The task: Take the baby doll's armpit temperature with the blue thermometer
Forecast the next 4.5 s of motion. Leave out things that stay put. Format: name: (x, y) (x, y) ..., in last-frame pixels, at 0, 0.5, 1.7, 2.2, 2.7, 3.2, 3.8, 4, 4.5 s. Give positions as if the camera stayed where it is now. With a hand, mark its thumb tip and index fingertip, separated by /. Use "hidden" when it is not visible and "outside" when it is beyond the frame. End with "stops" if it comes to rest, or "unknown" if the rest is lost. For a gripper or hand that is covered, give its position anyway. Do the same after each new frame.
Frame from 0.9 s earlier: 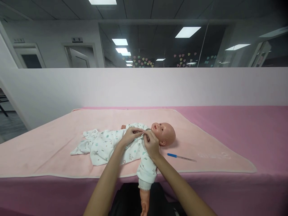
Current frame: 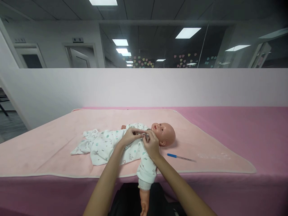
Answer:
left hand: (145, 137)/(146, 132) (142, 133)/(145, 131) (142, 134)/(143, 132) (135, 138)/(136, 138) (132, 142)/(135, 138) (132, 141)/(135, 138) (135, 142)/(136, 142) (134, 142)/(136, 141) (133, 144)/(136, 143)
right hand: (146, 136)/(143, 133) (146, 136)/(143, 132) (146, 135)/(145, 136) (139, 139)/(136, 138) (138, 140)/(136, 141) (139, 142)/(137, 143) (138, 140)/(136, 141) stops

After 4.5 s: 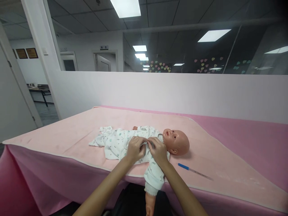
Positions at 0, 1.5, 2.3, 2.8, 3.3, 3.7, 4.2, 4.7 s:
left hand: (143, 145)/(147, 144) (142, 142)/(143, 140) (138, 144)/(137, 148) (132, 140)/(134, 142) (134, 146)/(135, 142) (135, 145)/(136, 143) (135, 146)/(134, 142) (132, 147)/(134, 143)
right hand: (150, 142)/(146, 142) (149, 141)/(146, 140) (143, 142)/(139, 142) (139, 143)/(138, 144) stops

